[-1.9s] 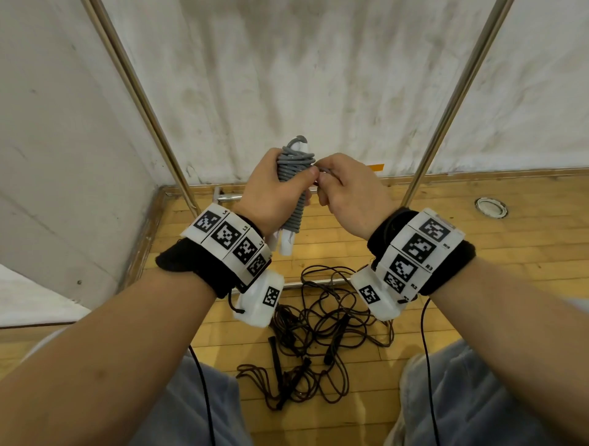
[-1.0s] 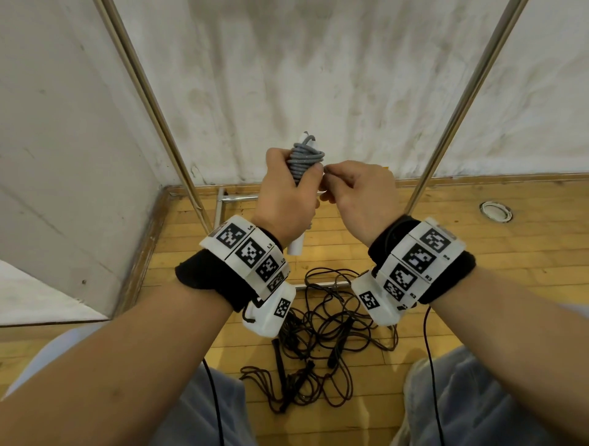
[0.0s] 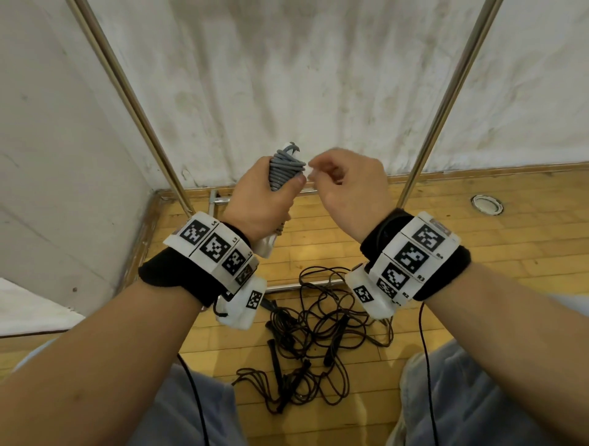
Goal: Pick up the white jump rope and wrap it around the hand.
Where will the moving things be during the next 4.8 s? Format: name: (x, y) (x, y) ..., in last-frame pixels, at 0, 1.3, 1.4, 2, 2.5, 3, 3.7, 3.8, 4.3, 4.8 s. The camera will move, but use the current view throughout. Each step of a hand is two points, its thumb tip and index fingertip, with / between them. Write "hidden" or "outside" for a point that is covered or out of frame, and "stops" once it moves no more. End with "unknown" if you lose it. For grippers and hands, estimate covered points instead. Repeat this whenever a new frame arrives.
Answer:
white-handled jump rope with grey cord: (283, 179) (300, 189) (299, 191) (292, 193) (295, 197) (297, 205) stops
left hand: (303, 171)/(293, 166) (307, 196)/(309, 174) (309, 196)/(310, 175) (307, 196)/(306, 184) (308, 192)/(310, 182) (312, 191)/(317, 181) (307, 197)/(314, 181) (307, 196)/(314, 180) (299, 158)/(300, 158) (307, 173)/(304, 184)
right hand: (317, 172)/(305, 166) (309, 194)/(317, 187) (312, 193)/(319, 190) (312, 195)/(317, 195) (315, 192)/(320, 192) (317, 191)/(322, 191) (316, 189)/(321, 182) (316, 190)/(322, 186) (314, 177)/(320, 179) (318, 189)/(320, 188)

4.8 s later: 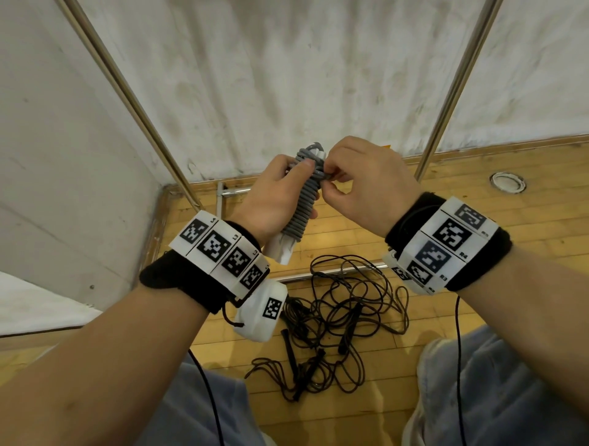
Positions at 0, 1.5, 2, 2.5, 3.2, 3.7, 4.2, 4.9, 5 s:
white-handled jump rope with grey cord: (303, 199) (300, 158) (303, 159) (304, 153) (289, 149) (316, 160) (293, 170) (304, 163) (307, 167)
left hand: (310, 159)/(307, 172) (310, 154)/(296, 139) (329, 148)/(306, 135) (327, 143)/(310, 132) (315, 133)/(298, 123) (340, 155)/(324, 144) (302, 151)/(301, 141) (317, 149)/(318, 152) (321, 155)/(323, 157)
right hand: (322, 176)/(324, 175) (327, 150)/(318, 155) (323, 158)/(312, 169) (333, 139)/(322, 149) (325, 123)/(311, 150) (344, 136)/(335, 159) (322, 139)/(319, 147) (341, 143)/(333, 155) (345, 147)/(337, 156)

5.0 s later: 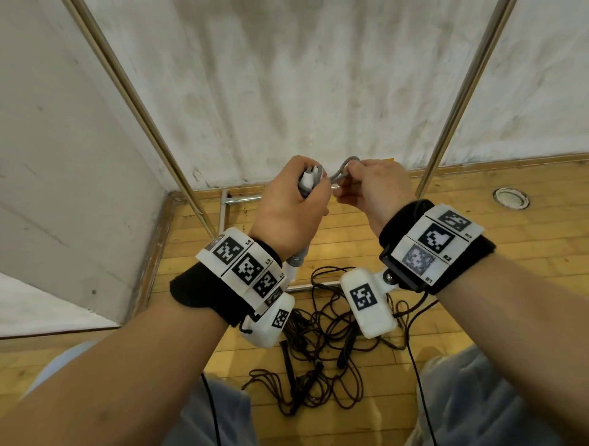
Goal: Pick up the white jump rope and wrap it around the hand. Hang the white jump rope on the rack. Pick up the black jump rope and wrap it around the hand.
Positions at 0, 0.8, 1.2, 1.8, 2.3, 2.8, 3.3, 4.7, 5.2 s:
white-handled jump rope with grey cord: (309, 184) (306, 196) (280, 82) outside outside outside outside hidden hidden
black-handled jump rope with dark cord: (325, 315) (325, 315) (325, 315) (325, 315) (325, 315) (325, 315) (325, 315) (351, 310) (341, 265)
left hand: (323, 173)/(326, 175) (317, 145)/(315, 144) outside unknown
right hand: (347, 165)/(339, 174) (321, 122)/(306, 130) outside unknown

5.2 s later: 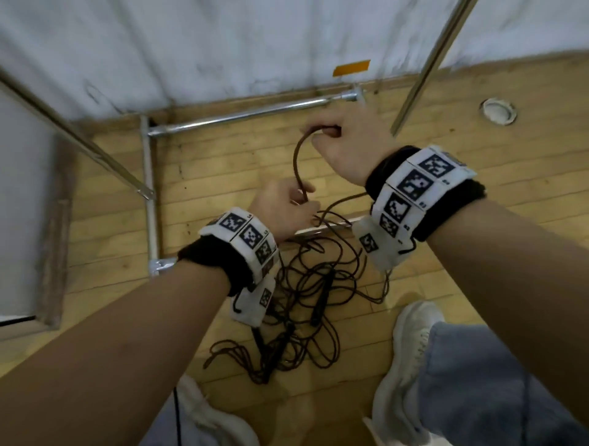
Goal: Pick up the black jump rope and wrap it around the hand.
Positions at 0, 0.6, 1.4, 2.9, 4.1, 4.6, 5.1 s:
black-handled jump rope with dark cord: (313, 225) hidden (183, 200) (315, 189) (224, 151) (308, 218) (342, 199)
left hand: (323, 202)/(318, 194) (310, 117)/(323, 117) outside (333, 169)/(328, 182) outside (301, 209)/(316, 168) (365, 183)/(368, 188)

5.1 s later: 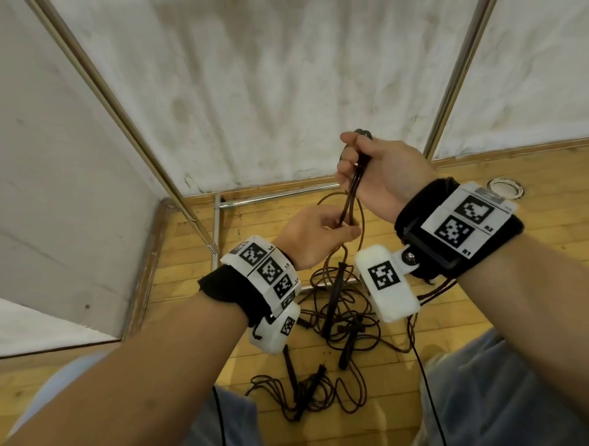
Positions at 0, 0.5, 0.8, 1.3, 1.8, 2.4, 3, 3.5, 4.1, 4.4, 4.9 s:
black-handled jump rope with dark cord: (345, 232) (307, 228) (295, 229) (319, 229) (298, 228) (310, 216) (310, 208) (300, 192) (301, 190) (296, 161) (266, 140)
left hand: (361, 229)/(362, 230) (301, 177)/(308, 180) (279, 157)/(284, 160) (344, 232)/(340, 244) (294, 171)/(296, 183) (316, 227)/(312, 217) (318, 206)/(306, 224) (304, 199)/(293, 215) (298, 210)/(295, 207) (292, 179)/(293, 189) (272, 148)/(274, 155)
right hand: (357, 141)/(342, 141) (301, 234)/(305, 234) (293, 215)/(295, 229) (319, 158)/(316, 184) (306, 241)/(294, 238) (329, 171)/(324, 183) (333, 155)/(344, 180) (312, 166)/(316, 180) (330, 149)/(347, 182) (331, 131)/(337, 166) (329, 154)/(318, 180)

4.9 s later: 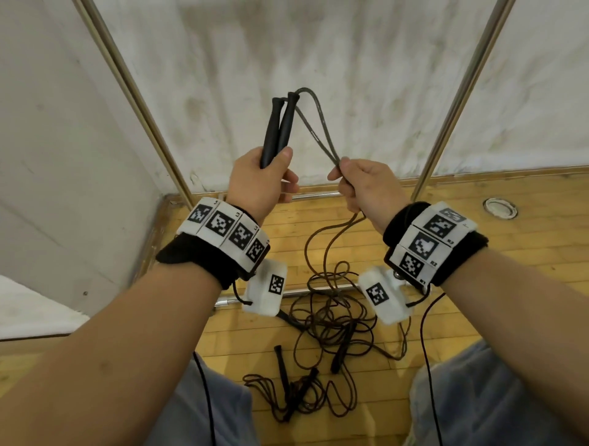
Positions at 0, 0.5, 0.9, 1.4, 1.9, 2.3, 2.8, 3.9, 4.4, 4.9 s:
black-handled jump rope with dark cord: (283, 140) (276, 146) (285, 154) (215, 135) (266, 176) (321, 219) (316, 173) (280, 162) (307, 197) (303, 198)
left hand: (288, 148)/(289, 154) (284, 147)/(293, 159) (291, 154)/(304, 164) (232, 136)/(237, 144) (267, 179)/(255, 186) (310, 232)/(307, 230) (311, 189)/(314, 192) (283, 167)/(269, 169) (302, 211)/(294, 208) (285, 211)/(283, 199)
right hand: (340, 157)/(329, 180) (304, 190)/(308, 221) (291, 223)/(299, 248) (295, 221)/(311, 242) (324, 181)/(333, 197) (331, 165)/(340, 178) (336, 167)/(336, 191) (300, 188)/(325, 216) (317, 179)/(322, 207) (306, 188)/(326, 218)

